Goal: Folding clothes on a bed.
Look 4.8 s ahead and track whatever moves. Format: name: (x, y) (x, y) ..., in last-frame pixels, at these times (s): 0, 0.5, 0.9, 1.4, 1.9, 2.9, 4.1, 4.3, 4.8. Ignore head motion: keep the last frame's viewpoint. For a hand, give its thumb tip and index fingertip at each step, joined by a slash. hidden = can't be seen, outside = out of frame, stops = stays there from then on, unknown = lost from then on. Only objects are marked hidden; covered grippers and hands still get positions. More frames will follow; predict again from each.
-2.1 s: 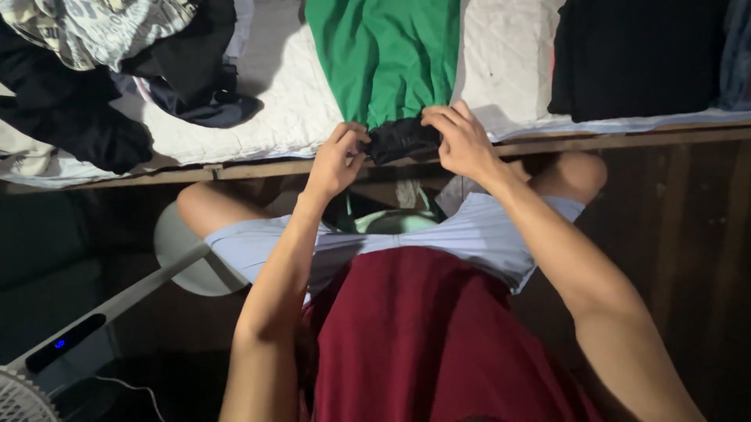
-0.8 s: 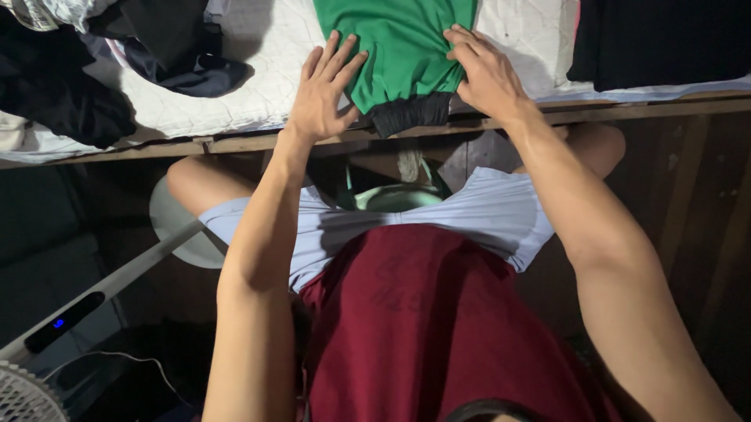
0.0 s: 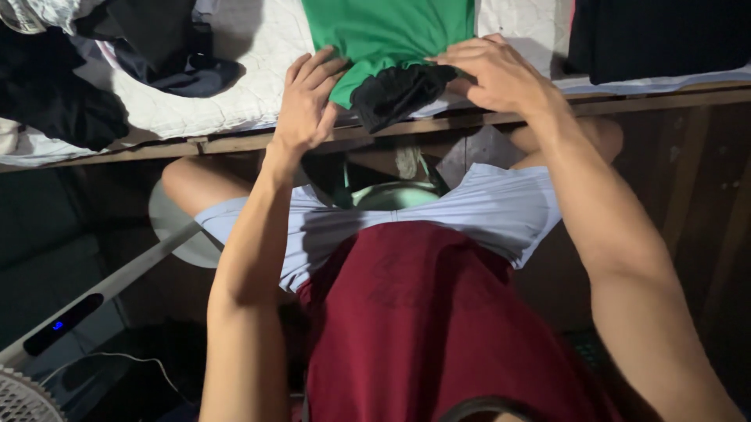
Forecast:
green shorts with black waistband: (393, 53) (393, 61) (396, 53) (390, 48) (392, 51) (394, 65) outside outside outside
left hand: (337, 105)/(347, 69) (345, 71)/(338, 63) (334, 54)/(326, 28) (360, 68)/(347, 23) (362, 80)/(324, 31) (338, 91)/(303, 56) (376, 40)/outside outside outside
right hand: (469, 85)/(432, 58) (441, 61)/(458, 81) (448, 25)/(454, 27) (418, 44)/outside (423, 56)/(446, 1) (455, 69)/(485, 29) (548, 3)/outside outside outside

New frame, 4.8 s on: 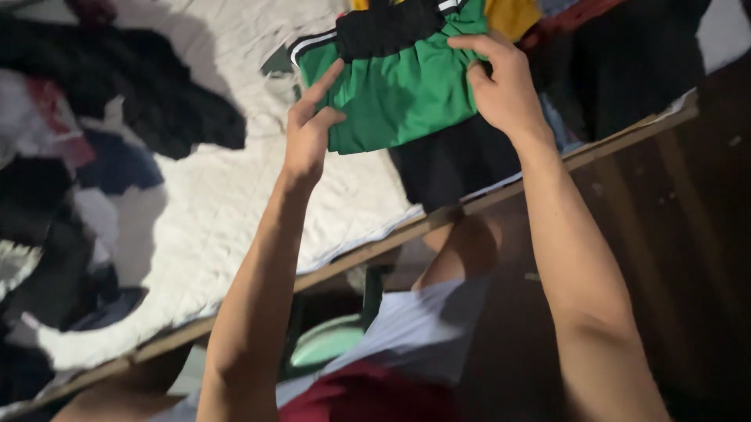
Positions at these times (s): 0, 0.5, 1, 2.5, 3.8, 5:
green shorts with black waistband: (395, 80) (433, 16) (441, 1) (415, 24) hidden hidden
left hand: (336, 119)/(341, 64) (371, 68)/(377, 11) (380, 63)/(386, 7) (294, 171)/(270, 132) (132, 400)/(81, 397) (75, 410)/(53, 398)
right hand: (474, 63)/(452, 40) (525, 3)/outside (526, 4)/outside (330, 126)/(310, 119) (126, 392)/(115, 396) (93, 387)/(46, 376)

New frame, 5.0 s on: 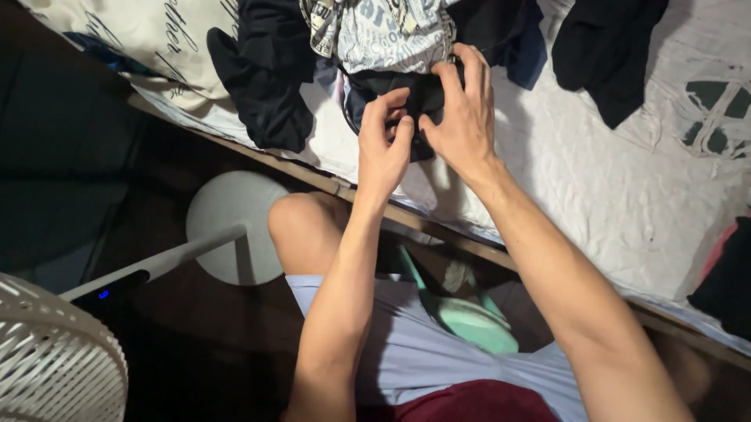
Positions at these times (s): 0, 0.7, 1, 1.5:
black garment: (437, 80) (438, 87) (443, 110) (442, 125)
left hand: (409, 119)/(406, 92) (411, 123)/(397, 93) (416, 114)/(415, 105) (409, 110)/(390, 113)
right hand: (423, 116)/(436, 74) (446, 112)/(441, 69) (468, 97)/(462, 92) (453, 144)/(441, 136)

